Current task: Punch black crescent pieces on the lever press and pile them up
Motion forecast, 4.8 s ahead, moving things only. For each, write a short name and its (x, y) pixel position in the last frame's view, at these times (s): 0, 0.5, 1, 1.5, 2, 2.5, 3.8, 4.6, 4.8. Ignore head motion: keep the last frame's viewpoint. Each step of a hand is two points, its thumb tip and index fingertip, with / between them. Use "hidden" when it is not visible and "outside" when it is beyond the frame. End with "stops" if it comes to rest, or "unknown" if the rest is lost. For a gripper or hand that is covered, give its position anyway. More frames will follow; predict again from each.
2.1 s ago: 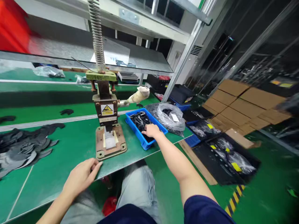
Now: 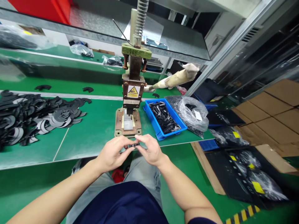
cloth-wrapped press lever: (178, 78) (178, 78) (178, 78) (170, 105) (155, 113) stops
small black strip: (132, 145) (132, 147) (126, 118) (128, 118) stops
black crescent piece: hidden hidden hidden hidden hidden hidden (103, 121) (111, 114) (121, 115)
left hand: (132, 149)/(135, 145) (133, 152)/(129, 148) (123, 120)/(122, 120) (125, 118)/(128, 119) (114, 118)/(117, 116) (86, 106)/(83, 101) (109, 124)/(103, 119) (111, 115)/(107, 119) (125, 116)/(118, 118)
right hand: (137, 146)/(135, 136) (135, 149)/(129, 144) (197, 94)/(200, 68) (163, 112)/(164, 104) (149, 130)/(153, 130) (151, 127)/(152, 128) (152, 128)/(153, 131) stops

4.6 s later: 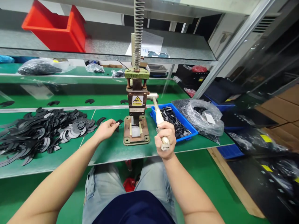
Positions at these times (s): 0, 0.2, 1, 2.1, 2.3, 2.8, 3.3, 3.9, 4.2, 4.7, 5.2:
black crescent piece: (119, 123) (128, 123) (131, 119) (132, 125) (133, 126) stops
dark gray crescent piece: hidden (107, 123) (107, 123) (107, 123) (107, 123) (107, 124) (107, 124) (123, 121) (125, 121) (128, 121) (129, 124)
left hand: (119, 124)/(116, 127) (131, 124)/(126, 126) (131, 122)/(127, 124) (136, 124)/(131, 125) (136, 124)/(133, 125) (114, 123)/(114, 121) (109, 125)/(105, 123) (124, 124)/(121, 125) (129, 123)/(124, 125) (133, 124)/(128, 124) (134, 124)/(130, 125)
right hand: (155, 135)/(158, 138) (156, 136)/(158, 137) (156, 135)/(158, 137) (156, 136)/(158, 137) (156, 135)/(158, 136) (155, 135)/(158, 136) (156, 135)/(158, 136) (156, 135)/(158, 136) (156, 134)/(158, 136) (156, 135)/(158, 136) (158, 126)/(161, 125)

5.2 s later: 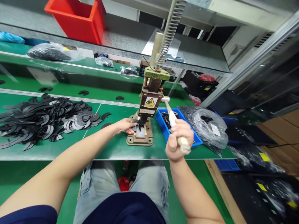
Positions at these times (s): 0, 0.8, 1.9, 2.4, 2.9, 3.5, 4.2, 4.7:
cloth-wrapped press lever: (174, 123) (199, 96) stops
small black strip: hidden (145, 144) (141, 146) (165, 118) hidden hidden hidden hidden
black crescent piece: (140, 126) (145, 142) (137, 143) (163, 120) hidden hidden hidden hidden
dark gray crescent piece: (135, 124) (136, 145) (142, 157) (166, 123) hidden hidden hidden hidden
small black strip: hidden hidden hidden hidden hidden (176, 129) (168, 148) (153, 159)
left hand: (140, 124)/(135, 125) (144, 143)/(135, 144) (145, 150)/(142, 150) (133, 156)/(128, 159) (132, 155)/(127, 158) (133, 157)/(128, 159) (145, 154)/(146, 146) (144, 160)/(148, 155)
right hand: (172, 133)/(174, 132) (140, 143)/(141, 145) (146, 155)/(143, 152) (170, 119)/(167, 118) unknown

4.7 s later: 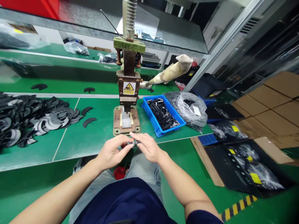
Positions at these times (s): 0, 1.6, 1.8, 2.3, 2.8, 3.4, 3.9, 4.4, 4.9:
cloth-wrapped press lever: (173, 71) (173, 71) (173, 71) (155, 109) (152, 108) stops
small black strip: (133, 142) (123, 116) (125, 114) (124, 115) (126, 114) (126, 114) (126, 114) (126, 114) hidden
black crescent piece: (89, 121) (89, 121) (89, 121) (89, 121) (90, 119) (107, 121) (115, 112) (123, 115) (123, 113)
left hand: (130, 146)/(134, 142) (121, 116)/(123, 115) (123, 116)/(125, 117) (122, 118)/(125, 115) (95, 122)/(92, 117) (106, 122)/(106, 121) (118, 113)/(112, 116) (127, 114)/(125, 114) (130, 113)/(127, 114)
right hand: (138, 145)/(131, 133) (159, 192)/(143, 171) (199, 107)/(195, 94) (151, 120)/(153, 125) (148, 127)/(150, 127) (148, 123)/(149, 122) stops

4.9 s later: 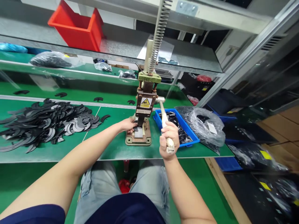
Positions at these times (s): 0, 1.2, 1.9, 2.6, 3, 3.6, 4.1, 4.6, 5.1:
cloth-wrapped press lever: (165, 121) (165, 120) (164, 120) (163, 121) (163, 121) (164, 121) (163, 120) (173, 115) (184, 95)
black crescent piece: (136, 124) (138, 126) (138, 126) (138, 126) (138, 126) (138, 126) (138, 126) (138, 126) (136, 135)
black crescent piece: (105, 117) (106, 115) (121, 126) (126, 123) (130, 122) (132, 122) (133, 122) (133, 125) (126, 137)
left hand: (142, 124)/(139, 125) (108, 118)/(106, 115) (123, 128)/(118, 124) (127, 126)/(124, 128) (135, 127)/(131, 125) (136, 126)/(133, 125) (137, 126)/(135, 124) (138, 126)/(134, 125) (133, 136)/(127, 137)
right hand: (161, 137)/(162, 137) (161, 136)/(163, 136) (161, 135)/(163, 136) (162, 135)/(162, 136) (162, 136)/(163, 136) (162, 136)/(163, 137) (162, 136)/(164, 137) (168, 120)/(173, 113) (140, 140)/(140, 134)

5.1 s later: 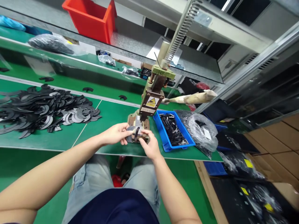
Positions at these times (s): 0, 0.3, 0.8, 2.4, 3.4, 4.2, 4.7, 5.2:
small black strip: (137, 133) (138, 138) (141, 139) hidden hidden hidden hidden hidden
black crescent piece: (130, 133) (132, 138) (136, 146) hidden hidden hidden hidden hidden
small black strip: hidden hidden hidden hidden hidden (139, 153) (125, 135) (137, 123)
left hand: (136, 133)/(129, 133) (135, 135)/(130, 135) (141, 140)/(130, 142) (131, 148)/(126, 150) (132, 146)/(126, 149) (133, 154)/(132, 150) (122, 137)/(123, 136) (134, 124)/(136, 125)
right hand: (142, 137)/(142, 132) (138, 141)/(138, 140) (140, 145)/(139, 144) (174, 103)/(175, 101) (171, 128)/(171, 128) (144, 146)/(141, 149) (139, 148)/(136, 151) (181, 125)/(197, 110)

